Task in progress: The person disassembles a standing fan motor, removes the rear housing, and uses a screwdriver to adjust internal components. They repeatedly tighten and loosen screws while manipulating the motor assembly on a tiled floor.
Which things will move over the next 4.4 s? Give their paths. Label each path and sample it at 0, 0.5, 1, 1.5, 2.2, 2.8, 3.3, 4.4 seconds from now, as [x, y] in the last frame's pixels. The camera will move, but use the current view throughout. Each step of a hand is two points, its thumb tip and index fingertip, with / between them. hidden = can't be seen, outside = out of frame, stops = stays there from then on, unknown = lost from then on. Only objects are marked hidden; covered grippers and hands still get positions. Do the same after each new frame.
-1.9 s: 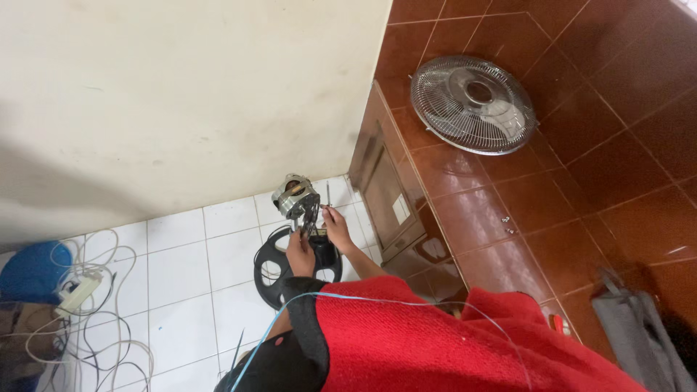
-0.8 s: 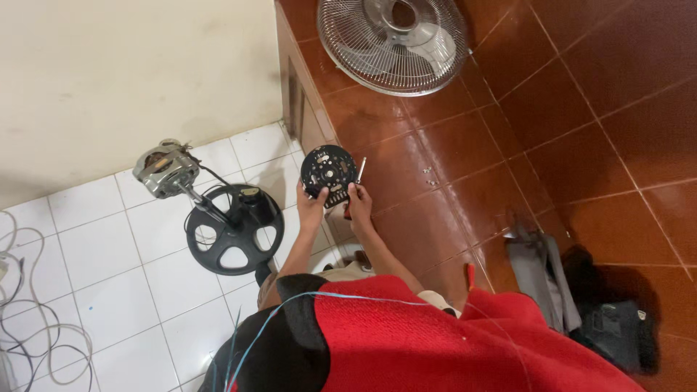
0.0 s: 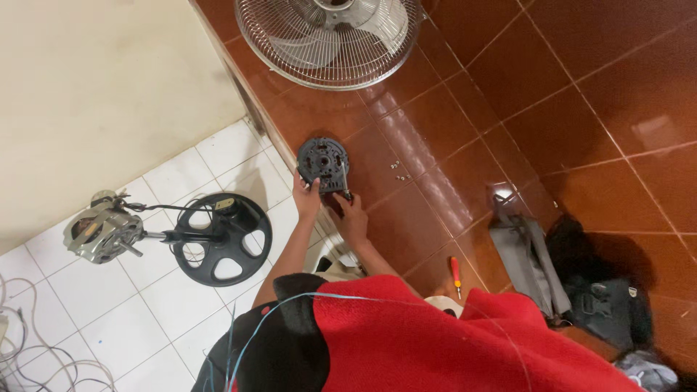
black round plastic motor cover: [323, 164] [355, 147] [363, 124] stops
red and black screwdriver: [347, 192] [368, 176] [372, 165] [369, 161] [366, 156] [314, 206] [233, 252] [191, 267]
left hand: [318, 178]/[299, 163] [350, 168]/[332, 144] [351, 168]/[345, 165] [346, 170]/[344, 155] [345, 196]/[346, 179] [291, 208]/[284, 199] [218, 248]/[224, 242] [160, 262]/[165, 256]
right hand: [330, 209]/[336, 194] [353, 185]/[356, 177] [357, 177]/[361, 163] [352, 172]/[357, 160] [350, 167]/[355, 156] [312, 220]/[307, 215] [241, 269]/[237, 246] [200, 267]/[206, 278]

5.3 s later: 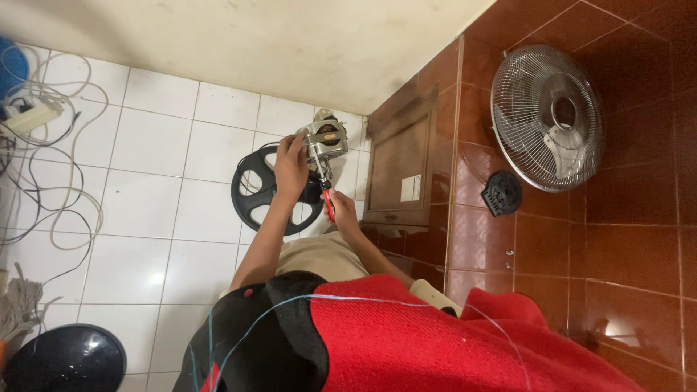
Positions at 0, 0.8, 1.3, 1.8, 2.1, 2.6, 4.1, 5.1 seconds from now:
red and black screwdriver: [325, 187] [324, 187] [327, 185] [328, 179] [327, 181] [327, 179] [330, 179] [331, 173]
right hand: [333, 190]/[321, 198] [334, 189]/[322, 199] [335, 189]/[328, 198] [332, 187]/[331, 189] [338, 181]/[325, 188] [337, 179]/[324, 188] [340, 184]/[331, 185] [333, 179]/[326, 182]

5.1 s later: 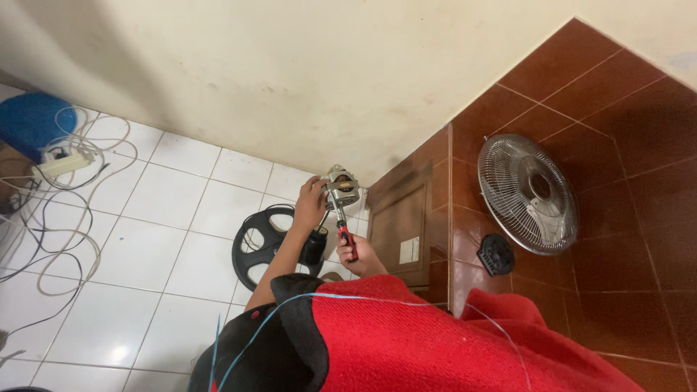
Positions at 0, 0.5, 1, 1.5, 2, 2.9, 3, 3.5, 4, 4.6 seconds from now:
red and black screwdriver: [342, 225] [343, 226] [341, 227] [342, 223] [341, 224] [334, 232] [336, 231] [333, 233] [333, 237] [337, 232]
left hand: [325, 194]/[325, 180] [329, 186]/[326, 179] [325, 178]/[318, 184] [320, 179]/[320, 184] [320, 177]/[314, 181] [319, 191]/[317, 189] [322, 190]/[319, 187] [319, 186]/[316, 184] [322, 187]/[318, 186] [326, 185]/[321, 183]
right hand: [344, 232]/[337, 233] [351, 226]/[345, 235] [352, 231]/[339, 235] [352, 219]/[343, 232] [349, 218]/[335, 230] [339, 233]/[338, 243] [336, 233]/[337, 240] [329, 230]/[335, 231] [332, 221]/[328, 232] [342, 214]/[329, 223]

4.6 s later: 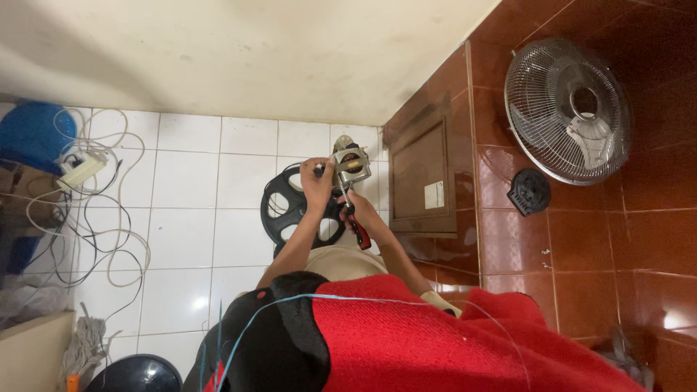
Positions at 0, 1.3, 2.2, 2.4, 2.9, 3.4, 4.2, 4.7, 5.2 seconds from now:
red and black screwdriver: [351, 212] [357, 205] [360, 202] [360, 202] [363, 202] [363, 206] [359, 224] [359, 218] [360, 218]
metal fan motor on stand: [350, 163] [357, 170] [360, 173] stops
left hand: [331, 162]/[324, 161] [342, 168]/[338, 171] [344, 172]/[347, 163] [347, 170]/[346, 163] [349, 170]/[345, 166] [348, 171]/[344, 168] [350, 175]/[348, 174] [347, 179]/[348, 173] [347, 184]/[350, 176]
right hand: [353, 193]/[342, 203] [348, 194]/[353, 197] [349, 196]/[354, 198] [348, 195]/[354, 198] [351, 195]/[357, 198] [351, 196]/[355, 199] [355, 192]/[357, 188] stops

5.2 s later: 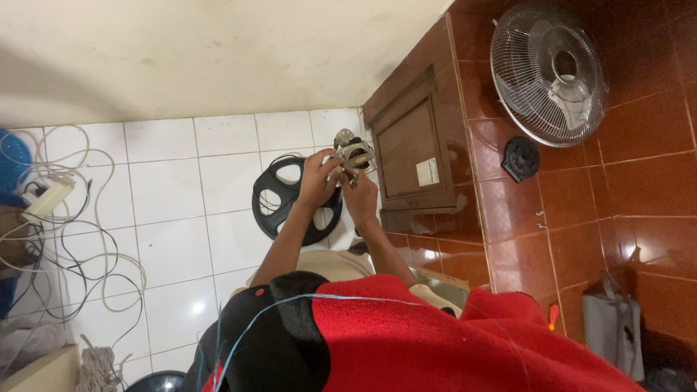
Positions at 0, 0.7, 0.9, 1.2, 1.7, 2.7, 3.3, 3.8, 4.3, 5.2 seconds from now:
red and black screwdriver: [356, 201] [358, 200] [356, 200] [353, 199] [353, 198] [352, 196] [360, 210] [355, 221] [359, 227] [406, 249]
metal fan motor on stand: [353, 156] [351, 155] [351, 155] [350, 154] [349, 155] [348, 151] [346, 152] [343, 154] [341, 153] [344, 131]
left hand: [339, 170]/[341, 161] [343, 178]/[340, 161] [342, 177]/[339, 161] [344, 175]/[339, 158] [342, 174]/[336, 159] [335, 159]/[332, 156] [332, 152]/[326, 151] [329, 158]/[328, 153] [325, 164]/[328, 154] [388, 218]/[393, 219]
right hand: [342, 174]/[349, 175] [343, 176]/[349, 173] [341, 176]/[349, 173] [342, 171]/[347, 168] [340, 174]/[345, 172] [337, 172]/[344, 172] [347, 179]/[350, 180] [340, 193]/[341, 195] [350, 196]/[352, 198] [396, 219]/[393, 224]

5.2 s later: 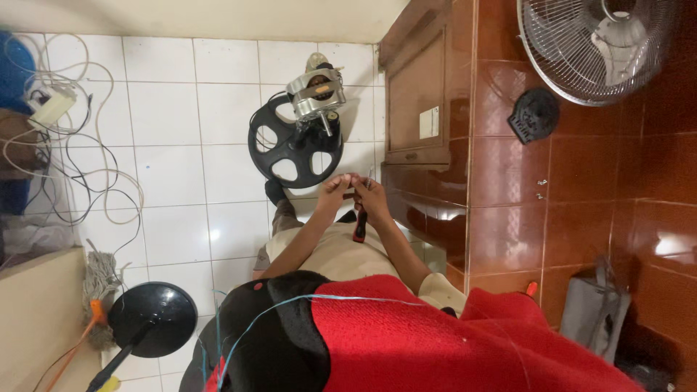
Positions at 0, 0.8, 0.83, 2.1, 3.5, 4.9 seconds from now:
red and black screwdriver: [363, 211] [604, 189] [612, 187] hidden [494, 115] [494, 115]
metal fan motor on stand: [316, 91] [316, 91] [316, 91] [316, 91] [316, 91] [349, 95]
long metal screw: [352, 180] [470, 173] [475, 172] [529, 159] stops
left hand: [347, 176]/[355, 177] [480, 175]/[479, 169] [484, 173]/[483, 169] [486, 145]/[483, 138] [298, 150]/[299, 152] [318, 88]/[323, 93]
right hand: [355, 178]/[352, 183] [478, 178]/[475, 176] [483, 176]/[480, 175] [530, 156]/[542, 140] [369, 163]/[372, 155] [348, 89]/[333, 91]

